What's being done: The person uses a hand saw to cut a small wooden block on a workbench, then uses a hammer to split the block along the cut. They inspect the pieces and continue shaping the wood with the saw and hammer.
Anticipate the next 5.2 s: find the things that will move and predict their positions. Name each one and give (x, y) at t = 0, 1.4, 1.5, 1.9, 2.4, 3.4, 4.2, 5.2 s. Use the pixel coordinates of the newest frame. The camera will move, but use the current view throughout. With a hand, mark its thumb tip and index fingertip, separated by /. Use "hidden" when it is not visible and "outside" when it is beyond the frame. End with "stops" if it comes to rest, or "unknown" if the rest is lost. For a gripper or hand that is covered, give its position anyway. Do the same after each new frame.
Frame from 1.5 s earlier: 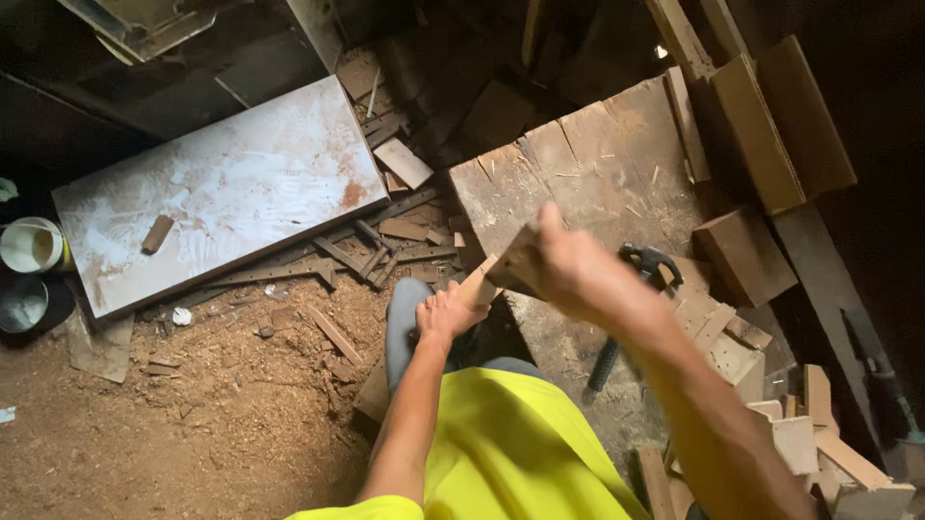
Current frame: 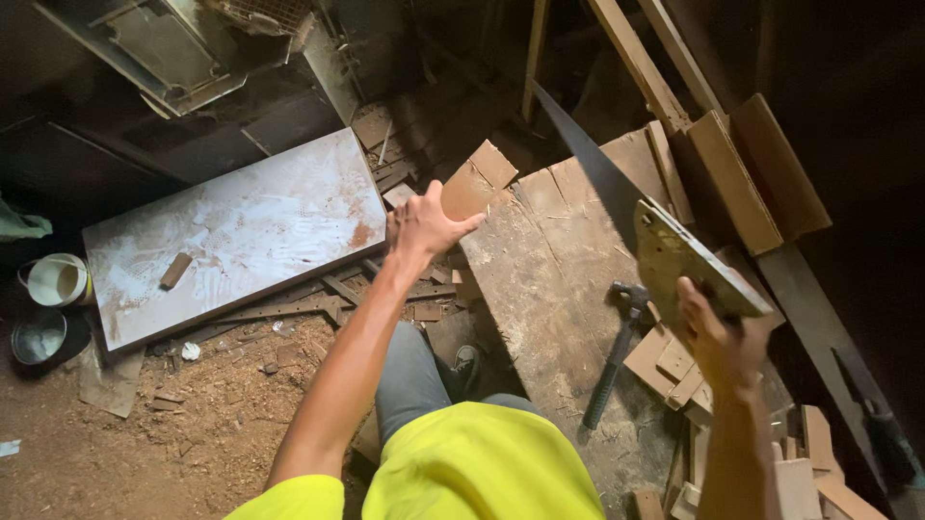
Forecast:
hand saw: (650, 231) (594, 262) (593, 262) (592, 263) (593, 267) (566, 242) stops
flat wooden board: (462, 194) (500, 259) (500, 259) (500, 262) (504, 255) (497, 261) (495, 266) (502, 281)
left hand: (480, 219)/(441, 205) (499, 240)/(487, 249) (496, 240)/(486, 247) (496, 243)/(484, 253) (496, 249)/(477, 256) (511, 250)/(472, 256) (513, 192)/(493, 249) (524, 212)/(501, 249)
right hand: (688, 284)/(685, 294) (639, 288)/(643, 317) (638, 289)/(643, 317) (636, 294)/(642, 313) (632, 299)/(634, 313) (568, 202)/(562, 212) (527, 194)/(534, 225) (567, 239)/(572, 270)

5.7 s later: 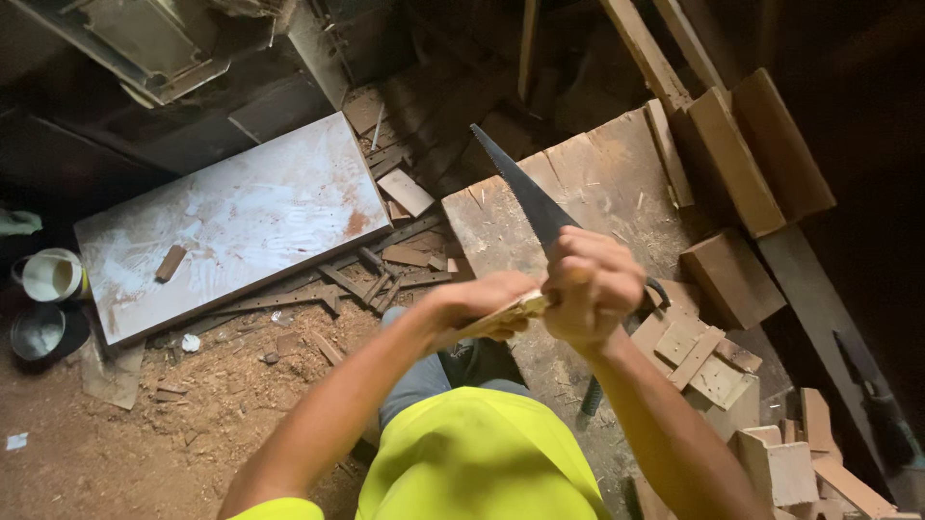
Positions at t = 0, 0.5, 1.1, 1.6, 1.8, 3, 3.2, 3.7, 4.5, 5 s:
flat wooden board: (494, 318) (478, 326) (495, 307) (500, 300) (502, 310) (490, 392) (501, 414) (525, 340) (531, 302) (521, 284)
small wooden offcut: hidden (589, 230) (595, 238) (606, 225) (613, 258) stops
black-handled claw hammer: (596, 387) (596, 387) (596, 387) (596, 387) (596, 387) (596, 387) (596, 387) (621, 381) (711, 363) (662, 305)
left hand: (543, 279)/(533, 311) (514, 248)/(493, 314) (497, 221)/(510, 270) (508, 223)/(516, 265) (531, 246)/(521, 286) (548, 364)/(520, 387) (564, 373)/(537, 402) (521, 302)/(526, 310) (527, 302)/(535, 293) (511, 281)/(513, 283)
right hand: (585, 260)/(563, 291) (629, 184)/(600, 210) (609, 245)/(615, 232) (594, 262)/(592, 247) (571, 295)/(555, 273) (559, 374)/(569, 371) (579, 419)/(592, 419) (579, 419)/(596, 418) (639, 394)/(650, 399) (631, 358)/(629, 364)

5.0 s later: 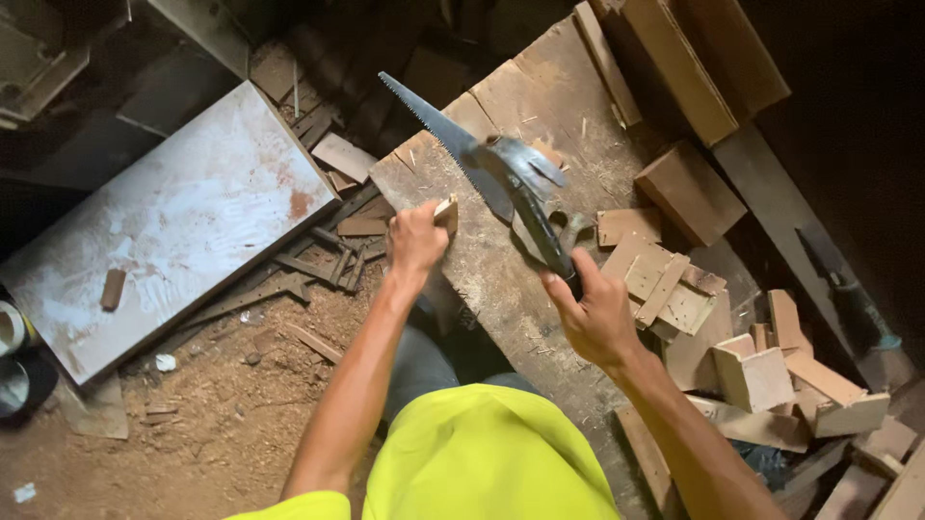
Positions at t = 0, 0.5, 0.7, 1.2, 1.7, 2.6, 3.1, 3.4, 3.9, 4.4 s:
black-handled claw hammer: (538, 217) (491, 196) (480, 217) (478, 208) (483, 185) (495, 219) (480, 218) (477, 220) (486, 198) (493, 194)
right hand: (550, 274)/(553, 280) (513, 247)/(523, 259) (512, 263)/(525, 274) (512, 257)/(523, 270) (508, 243)/(524, 255) (521, 266)/(529, 273) (512, 269)/(532, 270) (516, 270)/(534, 276) (520, 255)/(533, 260) (509, 256)/(523, 260)

